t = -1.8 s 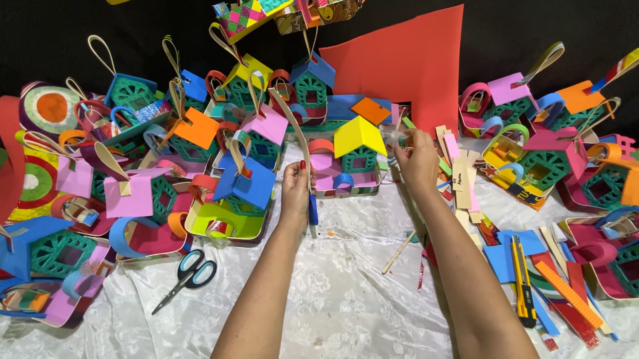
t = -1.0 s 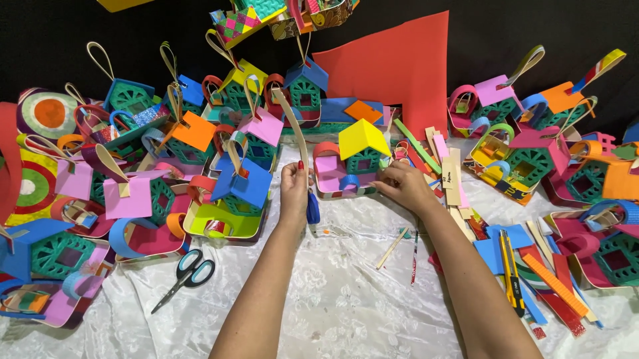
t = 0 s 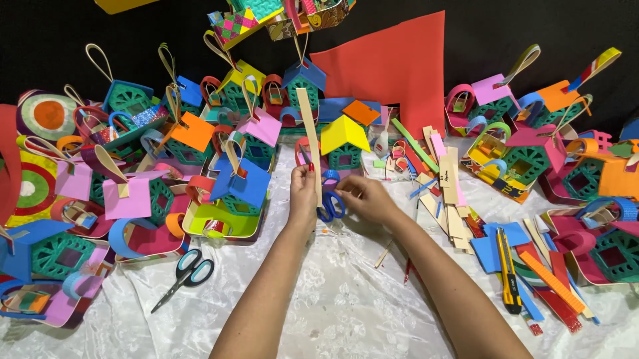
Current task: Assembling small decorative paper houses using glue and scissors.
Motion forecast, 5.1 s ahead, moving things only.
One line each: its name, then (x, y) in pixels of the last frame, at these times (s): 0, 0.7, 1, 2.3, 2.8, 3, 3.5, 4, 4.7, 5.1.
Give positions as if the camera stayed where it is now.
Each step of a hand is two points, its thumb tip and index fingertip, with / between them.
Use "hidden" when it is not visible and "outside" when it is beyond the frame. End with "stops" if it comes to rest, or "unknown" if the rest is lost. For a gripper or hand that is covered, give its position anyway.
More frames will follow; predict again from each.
blue-handled scissors: (329, 199) (347, 172) (355, 172) (351, 184) (346, 194) (347, 193) (342, 196) stops
long cardboard strip with printed back: (313, 145) (309, 143) (305, 148) (313, 147) (326, 147) (325, 147) (318, 151) (319, 156) stops
left hand: (310, 168)/(311, 173) (315, 163)/(316, 168) (312, 166)/(315, 173) (321, 168)/(322, 170) (332, 171)/(332, 173) (332, 172)/(332, 174) (326, 167)/(330, 179) (318, 164)/(324, 180) (322, 165)/(329, 179) (323, 167)/(329, 181)
right hand: (336, 199)/(337, 193) (331, 194)/(337, 175) (342, 187)/(354, 165) (333, 203)/(338, 192) (329, 202)/(335, 196) (330, 201)/(337, 198) (329, 205)/(333, 201) (324, 205)/(327, 199) (324, 204)/(329, 202) (324, 202)/(331, 204)

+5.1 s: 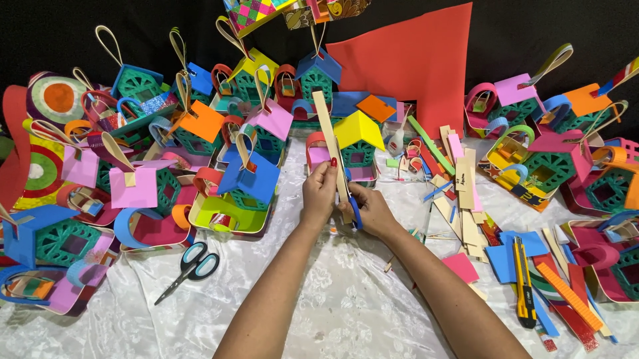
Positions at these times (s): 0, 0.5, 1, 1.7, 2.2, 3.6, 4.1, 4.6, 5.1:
blue-handled scissors: (351, 197) (351, 197) (351, 197) (353, 196) (353, 197) (374, 177) (354, 189) (353, 198) (354, 197)
long cardboard strip with printed back: (333, 155) (335, 156) (336, 156) (337, 158) (338, 158) (343, 167) (332, 177) (342, 184) (344, 185)
right hand: (333, 201)/(340, 203) (333, 202)/(338, 201) (333, 203)/(339, 202) (337, 201)/(342, 199) (336, 202)/(342, 202) (347, 189)/(353, 176) (338, 197)/(341, 193) (331, 201)/(333, 195) (336, 199)/(339, 196)

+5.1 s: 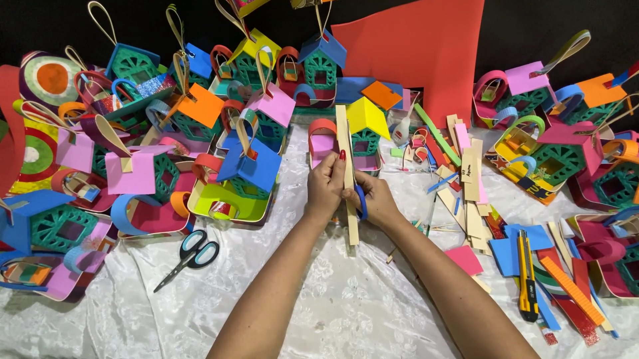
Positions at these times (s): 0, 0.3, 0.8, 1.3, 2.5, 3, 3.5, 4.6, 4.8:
left hand: (341, 156)/(343, 174) (343, 157)/(345, 176) (340, 155)/(341, 175) (331, 152)/(338, 168) (343, 157)/(342, 160) stops

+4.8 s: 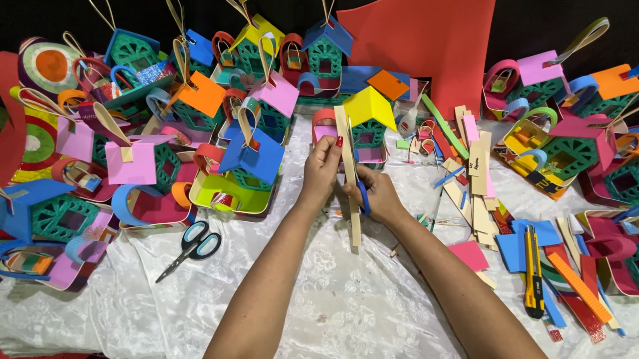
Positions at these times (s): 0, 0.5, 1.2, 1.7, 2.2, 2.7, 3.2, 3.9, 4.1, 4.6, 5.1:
blue-handled scissors: (359, 182) (360, 181) (363, 175) (367, 165) (374, 162) (379, 160) (377, 161) (379, 159) (381, 160) (361, 173) (362, 174)
long cardboard strip with printed back: (349, 175) (352, 177) (355, 177) (344, 172) (349, 170) (337, 152) (346, 155) (341, 145) (345, 153) (346, 152) (352, 155)
left hand: (341, 141)/(346, 150) (344, 143)/(348, 152) (349, 146)/(352, 155) (333, 142)/(337, 147) (339, 145)/(342, 135) (342, 139)/(336, 140) (342, 143)/(342, 131) (345, 143)/(335, 132) (341, 143)/(339, 135) (345, 144)/(341, 128) (349, 146)/(343, 130)
right hand: (339, 184)/(345, 184) (342, 182)/(345, 181) (342, 176)/(348, 177) (340, 182)/(349, 166) (343, 176)/(351, 163) (344, 173)/(353, 158) (346, 173)/(355, 160) (347, 176)/(359, 158) (350, 170)/(361, 158) (341, 181)/(345, 174) (344, 181)/(348, 178)

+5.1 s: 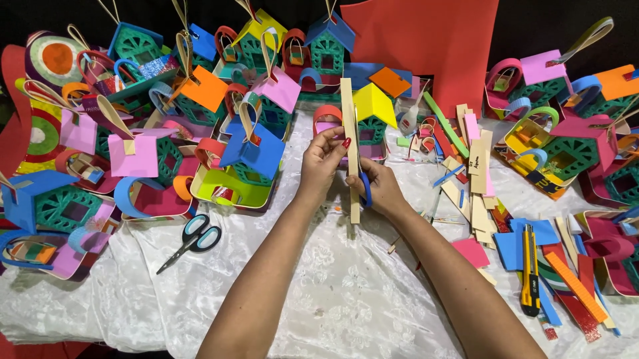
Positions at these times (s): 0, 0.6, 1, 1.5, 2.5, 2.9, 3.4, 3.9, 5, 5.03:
paper house with yellow roof and pink tray: (367, 124) (367, 124) (367, 124) (367, 124) (367, 124) (367, 124) (367, 124) (367, 124) (404, 154) (396, 150)
blue-handled scissors: (361, 170) (364, 165) (384, 164) (398, 164) (415, 163) (412, 163) (432, 176) (452, 179) (470, 199) (470, 199)
long cardboard strip with printed back: (351, 151) (354, 155) (325, 142) (322, 145) (332, 156) (334, 158) (334, 157) (329, 154) (306, 145) (305, 145)
left hand: (349, 142)/(344, 126) (352, 145)/(348, 131) (320, 133)/(317, 122) (315, 137)/(311, 130) (324, 153)/(322, 142) (325, 154)/(322, 142) (326, 153)/(323, 142) (324, 148)/(321, 135) (310, 143)/(313, 138) (310, 144)/(314, 139)
right hand: (344, 177)/(348, 174) (347, 170)/(353, 174) (379, 183)/(384, 173) (387, 183)/(391, 164) (411, 176)/(420, 163) (408, 176)/(412, 161) (413, 195)/(435, 176) (456, 193)/(456, 178) (404, 152)/(401, 132) (404, 149)/(402, 132)

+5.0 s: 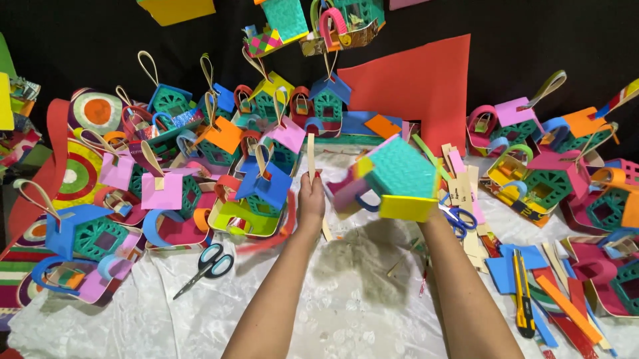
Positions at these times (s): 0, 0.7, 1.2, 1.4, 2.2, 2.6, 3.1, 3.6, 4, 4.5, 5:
paper house with yellow roof and pink tray: (389, 179) (365, 167) (362, 160) (357, 167) (361, 175) (366, 167) stops
long cardboard strip with printed back: (312, 179) (316, 177) (315, 176) (314, 171) (330, 160) (361, 178) (361, 154) (357, 168) (357, 170) (358, 175) (359, 188)
left hand: (316, 179)/(319, 175) (329, 177)/(323, 168) (326, 179)/(316, 169) (314, 178)/(313, 167) (327, 174)/(326, 152) (357, 190)/(350, 168) (349, 183)/(348, 158) (362, 184)/(357, 168) (363, 189)/(359, 174) (359, 184)/(353, 167) (350, 172)/(351, 170)
right hand: (398, 180)/(396, 166) (389, 168)/(393, 156) (382, 183)/(387, 171) (379, 176)/(387, 175) (377, 203)/(375, 199) (382, 175)/(380, 160) (373, 179)/(372, 167) (355, 196)/(358, 181) (354, 197)/(356, 186) (358, 197)/(358, 186) (359, 206)/(355, 195)

